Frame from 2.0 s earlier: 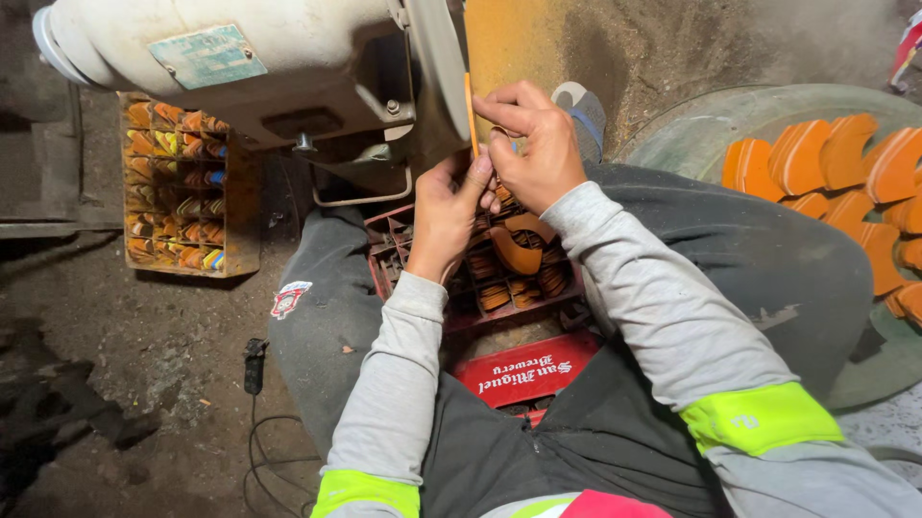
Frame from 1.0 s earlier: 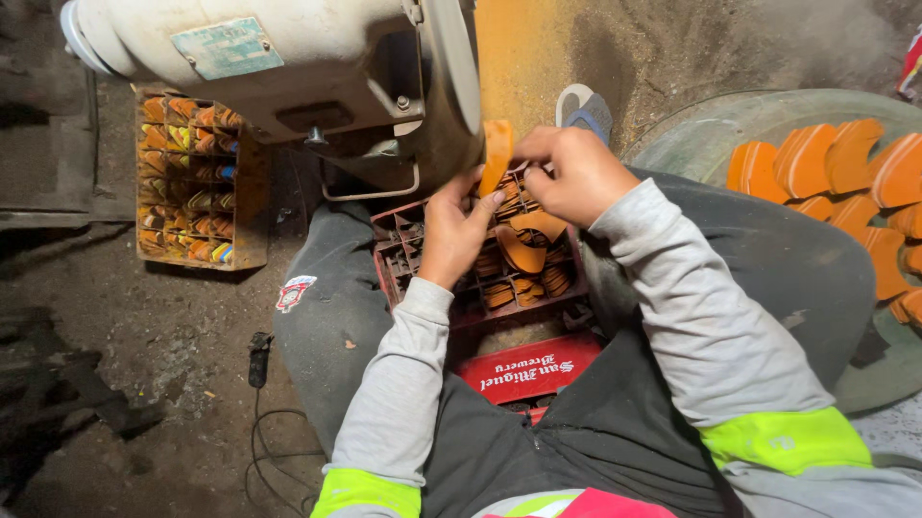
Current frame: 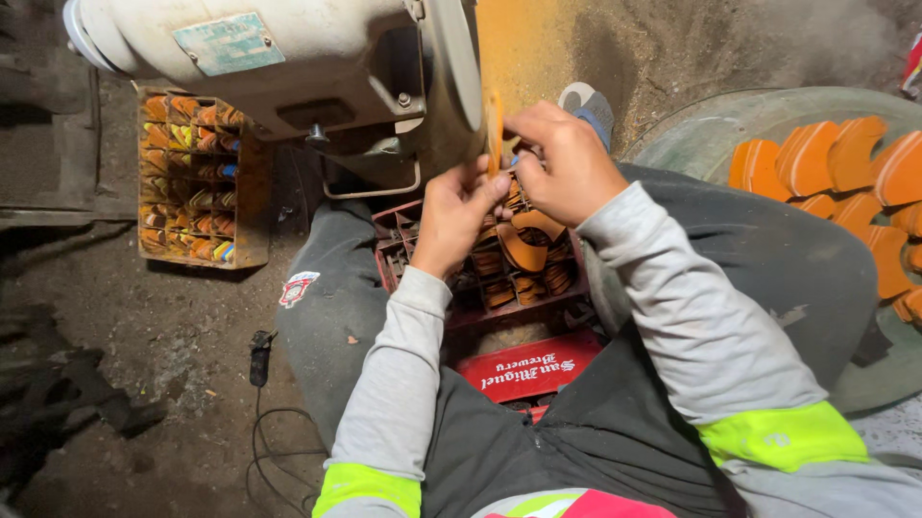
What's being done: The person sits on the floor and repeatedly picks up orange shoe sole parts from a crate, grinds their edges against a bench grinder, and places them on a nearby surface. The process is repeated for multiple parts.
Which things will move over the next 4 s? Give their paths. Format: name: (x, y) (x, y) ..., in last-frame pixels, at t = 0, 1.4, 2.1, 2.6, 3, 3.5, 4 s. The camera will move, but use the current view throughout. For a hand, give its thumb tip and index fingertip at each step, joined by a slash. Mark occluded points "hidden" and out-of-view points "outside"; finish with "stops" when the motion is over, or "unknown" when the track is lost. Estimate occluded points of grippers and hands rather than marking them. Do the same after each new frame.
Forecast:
curved orange sole piece: (496, 134) (512, 42) (492, 67) (495, 157) (472, 79) (490, 186) (532, 206)
left hand: (501, 182)/(501, 168) (520, 94)/(532, 103) (504, 115)/(516, 122) (508, 187)/(498, 169) (478, 121)/(495, 135) (495, 216)/(464, 187) (502, 230)/(490, 227)
right hand: (529, 154)/(504, 125) (553, 69)/(512, 45) (535, 102)/(499, 68) (541, 173)/(510, 151) (515, 121)/(480, 85) (548, 181)/(526, 164) (548, 206)/(540, 186)

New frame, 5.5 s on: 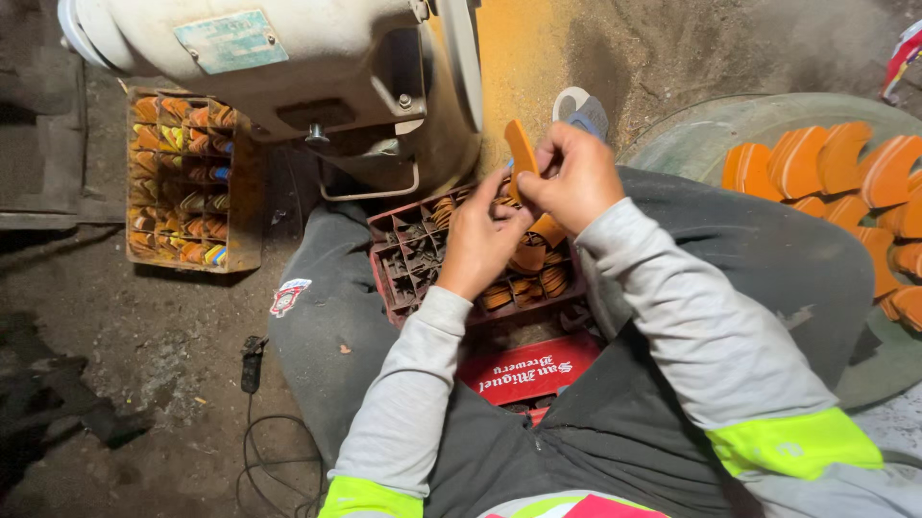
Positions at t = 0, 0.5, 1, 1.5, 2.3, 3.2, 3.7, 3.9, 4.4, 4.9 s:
curved orange sole piece: (521, 155) (486, 115) (496, 151) (501, 182) (481, 103) (487, 126) (485, 110) (487, 138) (516, 192) (506, 133)
left hand: (526, 211)/(505, 168) (500, 160)/(506, 144) (507, 199)/(498, 168) (521, 226)/(506, 199) (496, 149)/(509, 148) (499, 169)/(509, 176) (492, 159)/(506, 167) (496, 184)/(505, 192) (501, 207)/(483, 181) (519, 180)/(507, 150)
right hand: (524, 172)/(546, 166) (516, 137)/(484, 99) (534, 167)/(505, 137) (526, 223)/(499, 186) (519, 120)/(489, 95) (521, 157)/(494, 127) (526, 148)/(493, 110) (532, 170)/(499, 142) (541, 185)/(533, 169) (512, 154)/(505, 127)

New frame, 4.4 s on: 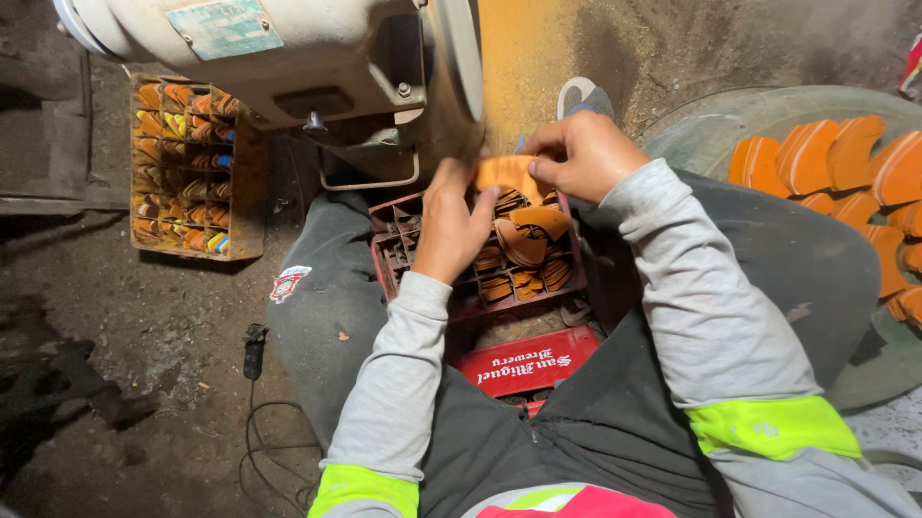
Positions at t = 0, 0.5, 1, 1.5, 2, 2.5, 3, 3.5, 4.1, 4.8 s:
curved orange sole piece: (510, 173) (500, 115) (482, 116) (534, 191) (536, 197) (538, 204) (541, 212) stops
curved orange sole piece: (520, 246) (520, 246) (520, 246) (520, 247) (499, 229) (497, 221) (505, 128) (483, 110) (480, 92) (483, 96)
left hand: (495, 187)/(478, 161) (512, 160)/(502, 131) (495, 171)/(500, 154) (519, 242)/(498, 224) (508, 235)/(493, 216) (488, 205)/(477, 185) (503, 169)/(518, 163) (493, 163)/(502, 149) (494, 144)/(504, 137) (495, 149)/(501, 137)
right hand: (533, 166)/(526, 151) (505, 134)/(499, 108) (530, 147)/(491, 107) (541, 176)/(543, 164) (514, 240)/(516, 218) (499, 226)/(505, 211) (517, 129)/(528, 88) (518, 130)/(490, 96) (510, 122)/(486, 80) (516, 123)/(485, 78)

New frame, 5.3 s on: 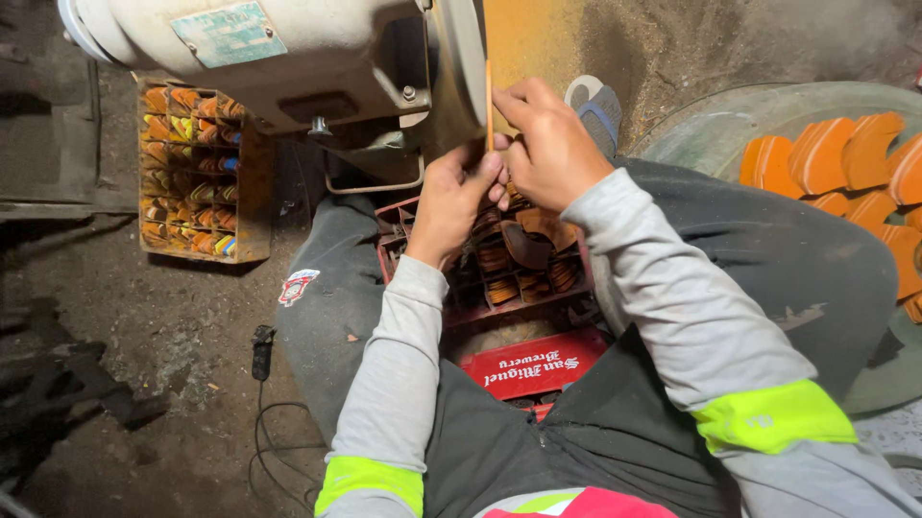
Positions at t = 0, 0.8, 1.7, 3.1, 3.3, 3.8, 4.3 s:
curved orange sole piece: (490, 107) (521, 173) (496, 136) (491, 109) (491, 175) (521, 201) (537, 217)
left hand: (499, 157)/(510, 146) (519, 210)/(493, 197) (510, 172)/(513, 171) (498, 150)/(511, 160) (502, 206)/(468, 186) (533, 221)/(536, 239) (511, 239)/(492, 226)
right hand: (516, 137)/(495, 94) (545, 171)/(532, 138) (536, 141)/(504, 127) (531, 143)/(502, 116) (536, 190)/(522, 177) (528, 194)/(518, 189) (548, 214)/(551, 198)

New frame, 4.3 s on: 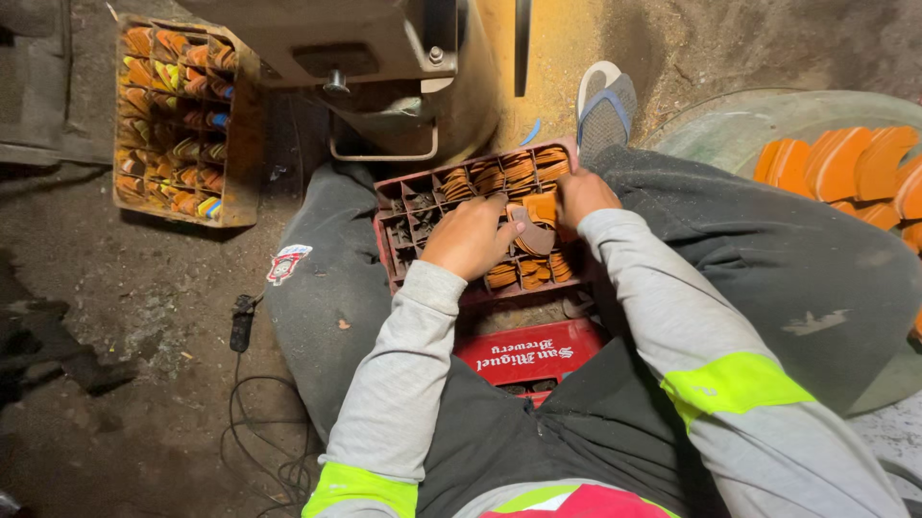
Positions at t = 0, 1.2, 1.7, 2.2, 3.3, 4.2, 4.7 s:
curved orange sole piece: (545, 206) (573, 207) stops
curved orange sole piece with brown face: (529, 233) (548, 135) (546, 111) (532, 62) (541, 140) (545, 124) (535, 62)
left hand: (522, 226)/(502, 212) (546, 201)/(538, 141) (549, 170)/(531, 126) (552, 119)/(549, 105) (551, 189)/(516, 149) (558, 175)/(527, 145) (554, 120)/(549, 116)
right hand: (555, 204)/(559, 187) (545, 178)/(559, 139) (554, 145)/(556, 95) (570, 88)/(539, 48) (594, 174)/(557, 146) (581, 153)/(552, 120) (570, 95)/(540, 62)

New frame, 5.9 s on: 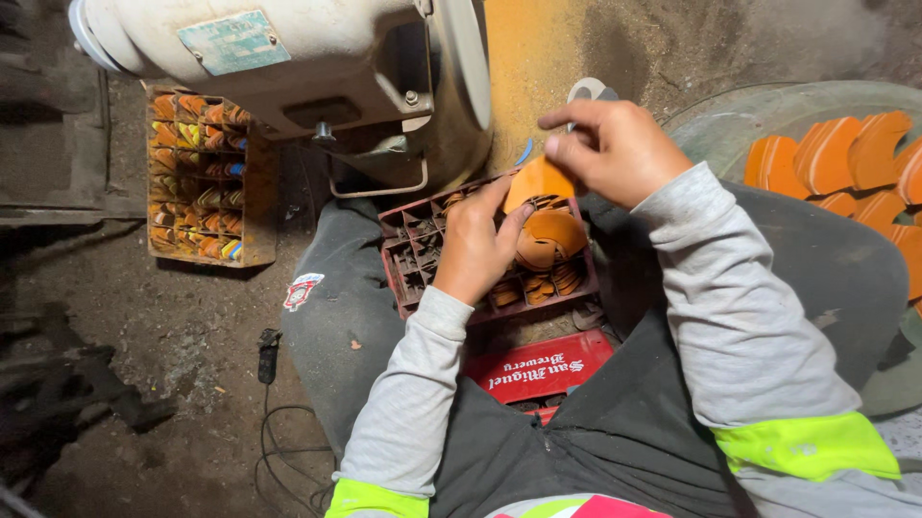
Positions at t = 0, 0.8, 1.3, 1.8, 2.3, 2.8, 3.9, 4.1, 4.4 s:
curved orange sole piece with brown face: (539, 180) (512, 161) (494, 114) (493, 102) (506, 168) (525, 193) (551, 222) (557, 229) (557, 229)
curved orange-brown sole piece: (534, 252) (534, 252) (534, 252) (534, 252) (534, 252) (534, 252) (508, 194) (520, 195) (536, 195)
left hand: (532, 203)/(517, 167) (512, 191)/(494, 176) (506, 158)/(515, 157) (511, 147)/(518, 148) (499, 196)/(475, 172) (501, 217)/(475, 175) (497, 209)/(478, 184) (508, 206)/(527, 220) (527, 215)/(539, 229)
right hand: (555, 143)/(546, 127) (552, 161)/(514, 150) (528, 136)/(496, 106) (534, 132)/(496, 103) (561, 182)/(537, 173) (550, 179)/(551, 176) (513, 208)/(518, 186) (552, 199)/(533, 182) (555, 191)/(540, 176)

